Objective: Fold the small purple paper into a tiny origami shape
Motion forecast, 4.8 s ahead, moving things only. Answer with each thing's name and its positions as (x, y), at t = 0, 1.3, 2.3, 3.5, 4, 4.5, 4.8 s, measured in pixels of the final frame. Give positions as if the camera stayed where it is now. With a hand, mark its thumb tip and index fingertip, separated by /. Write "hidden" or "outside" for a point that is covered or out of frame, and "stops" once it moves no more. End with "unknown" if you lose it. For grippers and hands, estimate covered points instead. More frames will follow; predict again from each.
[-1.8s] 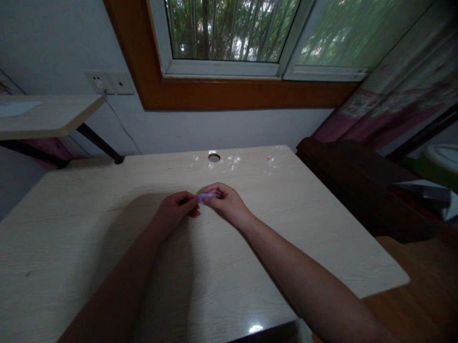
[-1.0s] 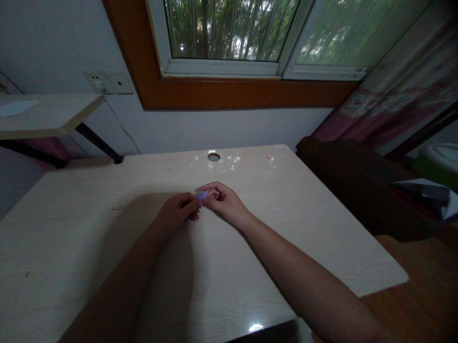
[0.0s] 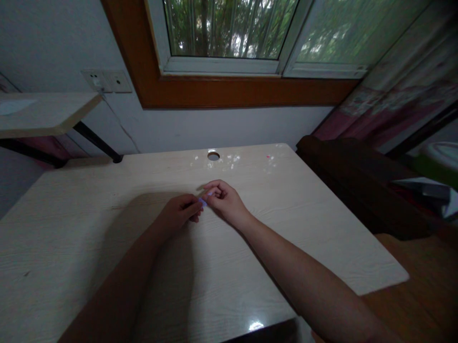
right hand: (203, 197)/(205, 189) (204, 198)/(207, 184) (206, 193)/(212, 182) (207, 191)/(208, 186) (202, 198)/(206, 185) (206, 196)/(209, 185) (209, 189)/(210, 181)

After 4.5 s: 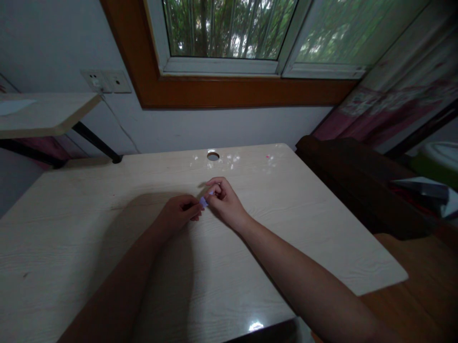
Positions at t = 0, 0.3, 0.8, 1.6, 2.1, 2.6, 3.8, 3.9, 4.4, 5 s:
small folded purple paper: (203, 202) (204, 199) (204, 193) stops
left hand: (203, 206)/(200, 213) (202, 205)/(200, 212) (201, 202)/(199, 209) (197, 198)/(198, 203) (200, 202)/(197, 207) stops
right hand: (205, 196)/(209, 185) (208, 189)/(210, 181) (203, 197)/(207, 182) (208, 191)/(214, 178) (203, 197)/(208, 181) (206, 192)/(214, 176) (208, 192)/(210, 180) (210, 188)/(211, 180) (202, 198)/(206, 180) (205, 194)/(208, 179)

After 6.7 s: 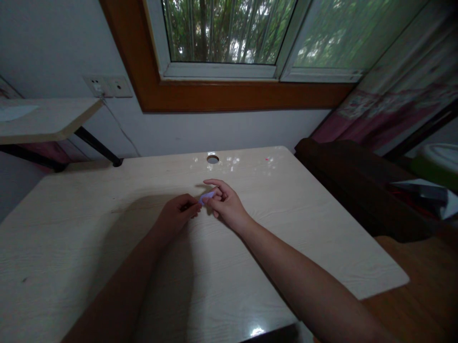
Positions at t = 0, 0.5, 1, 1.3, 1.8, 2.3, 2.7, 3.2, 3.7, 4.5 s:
left hand: (201, 206)/(197, 211) (200, 207)/(197, 212) (197, 200)/(196, 206) (197, 200)/(198, 207) (196, 199)/(198, 208) (200, 202)/(197, 201) (197, 198)/(194, 197) (195, 197)/(194, 196) stops
right hand: (203, 200)/(204, 184) (208, 194)/(211, 179) (216, 183)/(215, 176) (208, 193)/(208, 180) (208, 194)/(209, 181) (206, 196)/(205, 186) (209, 192)/(208, 185) (207, 194)/(207, 190) (203, 199)/(201, 188) (201, 201)/(200, 195)

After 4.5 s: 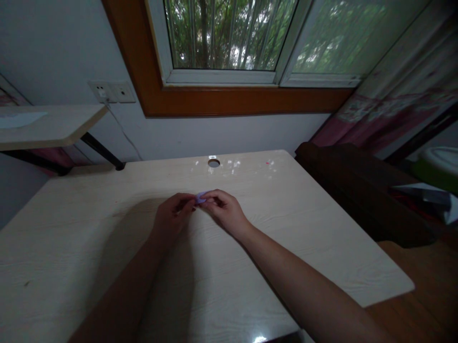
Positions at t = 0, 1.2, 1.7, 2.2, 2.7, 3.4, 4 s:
left hand: (194, 202)/(195, 200) (195, 207)/(194, 215) (196, 207)/(194, 214) stops
right hand: (203, 205)/(201, 199) (202, 208)/(196, 207) (202, 206)/(198, 208) (201, 208)/(198, 208) (202, 206)/(200, 207) (203, 205)/(202, 204) (204, 204)/(203, 202)

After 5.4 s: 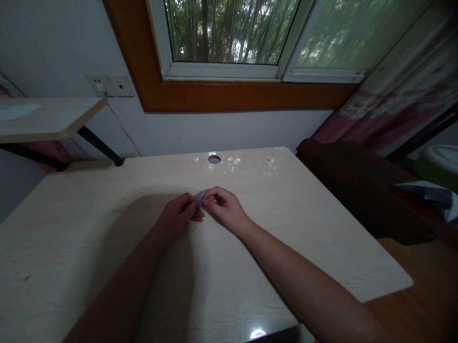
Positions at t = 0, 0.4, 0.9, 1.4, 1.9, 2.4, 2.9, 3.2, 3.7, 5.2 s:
right hand: (204, 201)/(205, 201) (203, 202)/(203, 201) (204, 200)/(205, 195) (204, 201)/(205, 198) (203, 202)/(208, 189) (202, 203)/(212, 191) (206, 198)/(215, 190) (209, 197)/(218, 188) (210, 194)/(219, 187) (210, 193)/(215, 183)

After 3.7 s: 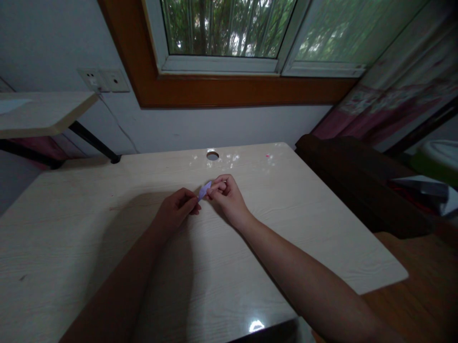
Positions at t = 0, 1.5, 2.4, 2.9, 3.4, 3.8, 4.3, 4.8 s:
small folded purple paper: (205, 191) (202, 192) (201, 193) (200, 193) (199, 195) stops
right hand: (209, 191)/(217, 184) (208, 190)/(214, 180) (205, 193)/(210, 179) (205, 193)/(207, 188) (200, 197)/(200, 195) stops

